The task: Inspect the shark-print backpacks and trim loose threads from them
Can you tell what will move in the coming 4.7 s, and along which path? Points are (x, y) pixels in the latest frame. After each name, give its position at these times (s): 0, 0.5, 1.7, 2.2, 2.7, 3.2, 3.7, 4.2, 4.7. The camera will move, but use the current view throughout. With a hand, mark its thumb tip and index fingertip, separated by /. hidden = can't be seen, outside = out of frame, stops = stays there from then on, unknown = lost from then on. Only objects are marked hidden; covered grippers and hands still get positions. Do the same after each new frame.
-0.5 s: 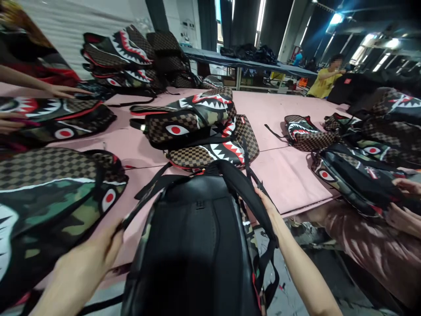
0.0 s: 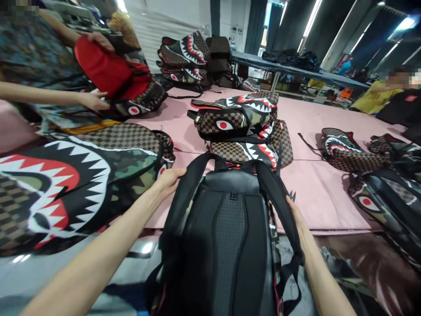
shark-print backpack with black padded back: (226, 248) (222, 261) (225, 270) (226, 262) (223, 262) (220, 260) (219, 260) (225, 283) outside
small black thread snips: (297, 204) (298, 212) (259, 246) (256, 241) (244, 198) (246, 203) (248, 209) (251, 215) hidden

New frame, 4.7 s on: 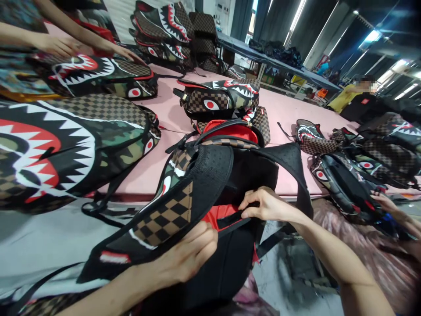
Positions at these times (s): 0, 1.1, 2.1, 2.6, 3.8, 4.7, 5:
shark-print backpack with black padded back: (210, 215) (203, 228) (195, 212) (207, 199) (218, 193) (214, 196) (211, 195)
small black thread snips: hidden hidden (245, 189) (260, 237) (277, 217) (245, 242) (248, 219)
left hand: (203, 246)/(219, 242) (207, 195)/(203, 200) (153, 230)/(157, 213) (184, 257)/(189, 234) (210, 251)/(206, 232) (183, 260)/(186, 247) (179, 202)/(187, 191)
right hand: (239, 216)/(237, 212) (221, 185)/(223, 188) (244, 193)/(243, 187) (251, 234)/(245, 240) (276, 216)/(272, 214) (246, 241)/(242, 242) (240, 221)/(242, 227)

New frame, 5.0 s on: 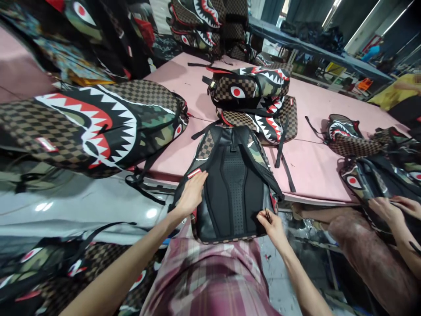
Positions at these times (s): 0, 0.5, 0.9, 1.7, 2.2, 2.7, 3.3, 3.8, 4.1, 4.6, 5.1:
shark-print backpack with black padded back: (232, 184) (233, 183) (228, 182) (229, 183) (230, 189) (233, 192) (233, 190) (230, 177) (239, 171) (242, 167) (241, 166)
small black thread snips: (268, 215) (235, 193) (209, 180) (238, 195) (257, 205) (257, 205) (261, 206) (267, 181) (271, 167) (266, 149) (261, 147)
left hand: (202, 187)/(210, 177) (205, 179)/(206, 180) (198, 177)/(201, 180) (172, 190)/(174, 191) (228, 214)/(222, 215) (227, 215)/(221, 217) (223, 208)/(216, 210) (193, 140)/(189, 132) (259, 145)/(256, 145) (253, 149)/(248, 154) (252, 149)/(248, 154)
right hand: (259, 215)/(261, 221) (230, 194)/(231, 192) (210, 180)/(212, 181) unknown

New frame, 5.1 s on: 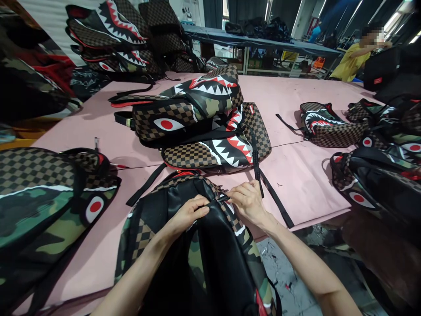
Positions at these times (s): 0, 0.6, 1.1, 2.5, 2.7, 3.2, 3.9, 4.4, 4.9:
small black thread snips: (224, 197) (227, 193) (224, 193) (229, 192) (227, 192) (227, 192) (243, 182) (249, 179) (234, 190)
left hand: (210, 208)/(207, 215) (211, 207)/(207, 215) (212, 206)/(207, 215) (215, 196)/(213, 194) (216, 197)/(214, 194) (215, 194)/(214, 199) (204, 192)/(209, 205) (203, 192)/(207, 203) (215, 201)/(212, 207)
right hand: (228, 199)/(226, 197) (230, 194)/(228, 192) (226, 197)/(223, 194) (232, 193)/(230, 190) (230, 194)/(228, 190) (230, 193)/(230, 191) (234, 187)/(235, 176) (240, 176)/(234, 185) (228, 192)/(230, 182)

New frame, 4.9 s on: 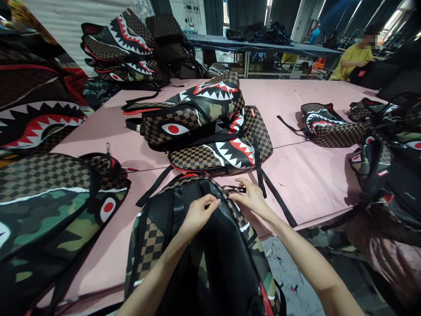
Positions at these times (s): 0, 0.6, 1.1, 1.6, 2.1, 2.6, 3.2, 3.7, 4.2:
shark-print backpack with black padded back: (201, 256) (200, 257) (198, 264) (191, 289) (192, 278) (198, 286) (196, 286) (198, 289) hidden
small black thread snips: (237, 190) (233, 193) (256, 213) (240, 258) (249, 209) (250, 212) (288, 240) (305, 282) hidden
left hand: (220, 201)/(216, 207) (218, 202)/(215, 209) (156, 262)/(148, 241) outside/(214, 284) (122, 277)/(129, 259) (136, 269)/(140, 262) outside outside unknown
right hand: (231, 192)/(234, 183) (233, 194)/(231, 193) (243, 218)/(243, 210) (220, 267)/(222, 255) (237, 216)/(239, 211) (240, 211)/(237, 212) (275, 242)/(272, 232) (289, 282)/(285, 271) unknown

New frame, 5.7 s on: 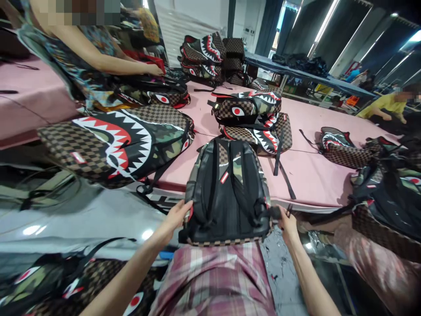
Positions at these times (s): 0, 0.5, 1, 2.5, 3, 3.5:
shark-print backpack with black padded back: (227, 193) (226, 195) (228, 181) (227, 177) stops
small black thread snips: (289, 210) (237, 209) (277, 149) hidden hidden hidden
left hand: (193, 199)/(194, 199) (214, 211)/(209, 193) (193, 160)/(190, 149) (192, 137)/(198, 144) stops
right hand: (282, 206)/(281, 208) (240, 210)/(241, 191) (266, 148)/(266, 145) (262, 145)/(255, 147) (263, 145)/(257, 147) (263, 145)/(258, 147)

